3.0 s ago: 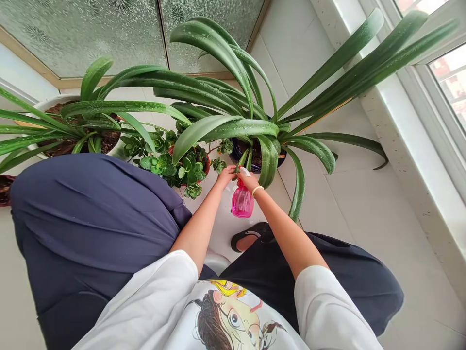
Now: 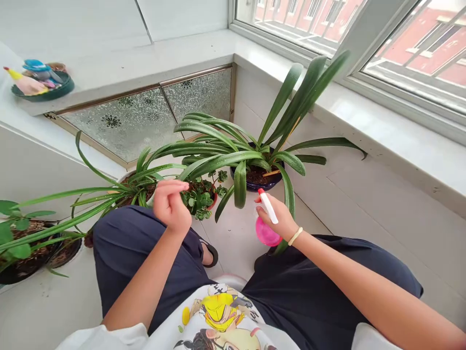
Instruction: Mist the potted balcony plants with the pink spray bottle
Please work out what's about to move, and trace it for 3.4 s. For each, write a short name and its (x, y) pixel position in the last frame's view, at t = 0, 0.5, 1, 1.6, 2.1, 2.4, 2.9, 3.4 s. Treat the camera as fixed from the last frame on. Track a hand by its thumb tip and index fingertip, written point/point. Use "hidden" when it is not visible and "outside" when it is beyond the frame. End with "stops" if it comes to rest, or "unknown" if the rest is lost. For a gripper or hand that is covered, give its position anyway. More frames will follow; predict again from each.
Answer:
pink spray bottle: (267, 224) (271, 209) (264, 200) (261, 213) (270, 242) (271, 252) (268, 255) (267, 240)
left hand: (176, 185)/(183, 188) (194, 145)/(197, 143) (216, 167)/(217, 164) (246, 197)/(241, 190) (255, 194)/(249, 178) (258, 197)/(251, 177) (254, 203)/(247, 178) (252, 207)/(246, 181)
right hand: (259, 208)/(256, 204) (267, 201)/(260, 190) (260, 195)/(251, 186) (258, 203)/(251, 196) (266, 227)/(260, 221) (267, 235)/(261, 230) (261, 226)/(262, 231) (257, 212)/(258, 217)

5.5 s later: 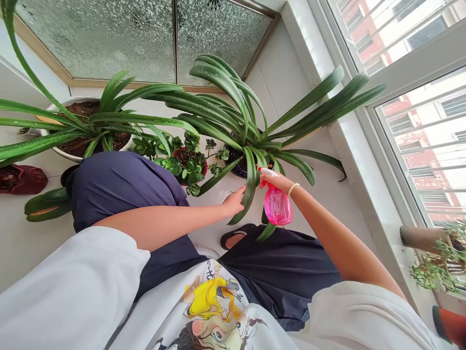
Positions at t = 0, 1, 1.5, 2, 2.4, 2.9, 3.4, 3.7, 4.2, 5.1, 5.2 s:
pink spray bottle: (276, 201) (269, 191) (262, 201) (256, 197) (261, 192) (269, 195) (265, 202) (263, 205) (260, 205) stops
right hand: (257, 177)/(262, 183) (258, 167)/(259, 166) (251, 179)/(251, 181) (242, 178)/(241, 180) (258, 174)/(250, 175) (265, 179)/(257, 180) (259, 187)/(253, 188) (253, 191)/(249, 190) (248, 191)/(245, 192) stops

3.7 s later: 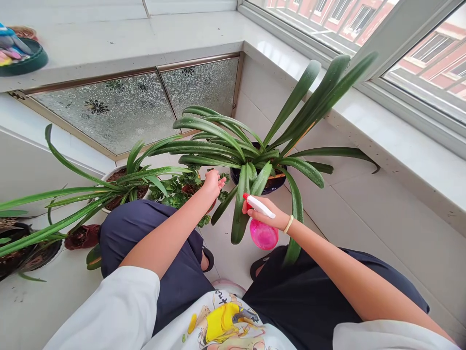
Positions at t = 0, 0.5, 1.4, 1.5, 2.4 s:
pink spray bottle: (263, 227) (259, 227) (258, 226) (258, 226) (247, 227)
left hand: (218, 172)/(217, 172) (234, 182)/(234, 183) unknown
right hand: (247, 213)/(245, 213) (242, 214)/(242, 215) (241, 216)/(241, 215) (241, 215)/(241, 214) (232, 213)/(231, 212)

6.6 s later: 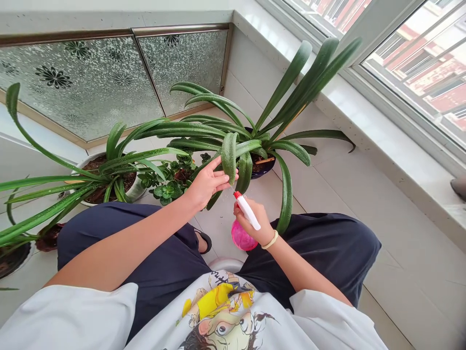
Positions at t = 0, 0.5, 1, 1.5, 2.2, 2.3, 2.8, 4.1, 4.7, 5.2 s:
pink spray bottle: (245, 227) (243, 222) (260, 213) (296, 213) (281, 211) (280, 212) (279, 211) (326, 187) (311, 187) (312, 184)
left hand: (234, 178)/(232, 157) (158, 137)/(137, 111) (254, 228)/(267, 182) (261, 228)/(281, 191) (259, 225)/(278, 198) (257, 225)/(274, 199) (260, 224)/(273, 197) (236, 209)/(237, 202) stops
right hand: (239, 212)/(237, 214) (241, 213)/(237, 204) (271, 202)/(272, 187) (347, 218)/(332, 187) (289, 209)/(301, 188) (291, 206)/(297, 189) (290, 203)/(296, 189) (326, 167)/(326, 167) (310, 165)/(310, 164) (317, 164)/(314, 163)

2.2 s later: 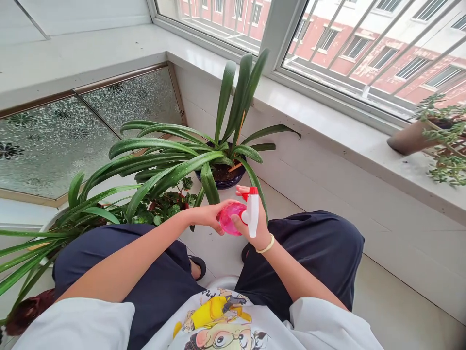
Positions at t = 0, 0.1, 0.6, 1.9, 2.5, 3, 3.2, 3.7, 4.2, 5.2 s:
pink spray bottle: (236, 217) (237, 217) (237, 216) (287, 178) (274, 181) (268, 180) (266, 179) (262, 197) (269, 219) (262, 213)
left hand: (223, 236)/(240, 203) (222, 236)/(238, 204) (226, 234)/(238, 203) (211, 224)/(213, 216) (207, 224)/(209, 219) (209, 223)/(210, 219) (215, 227)/(216, 221) (221, 225)/(224, 217) (220, 228)/(222, 222) (216, 226)/(217, 221)
right hand: (233, 214)/(239, 191) (236, 210)/(240, 192) (237, 207)/(237, 193) (280, 159)/(281, 159) (267, 162)/(267, 161) (266, 161)/(264, 161) (263, 162)/(259, 160) (257, 175)/(255, 172) (261, 194)/(261, 195) (256, 186)/(258, 188)

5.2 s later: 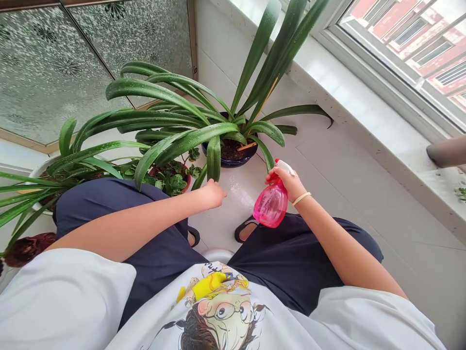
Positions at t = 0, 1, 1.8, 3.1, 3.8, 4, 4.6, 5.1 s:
pink spray bottle: (272, 199) (276, 197) (249, 191) (246, 174) (250, 160) (250, 161) (238, 164) (243, 175)
left hand: (219, 204)/(220, 198) (219, 202)/(220, 199) (210, 156)/(212, 154) (217, 156)/(216, 157) (205, 119)/(202, 109) (195, 113)/(187, 105) (198, 164)/(206, 144) (218, 139)/(214, 149)
right hand: (272, 170)/(273, 173) (275, 174)/(274, 174) (243, 171)/(242, 169) (237, 153)/(235, 154) (246, 145)/(242, 141) (245, 146)/(240, 142) (229, 143)/(228, 143) (229, 154)/(230, 158)

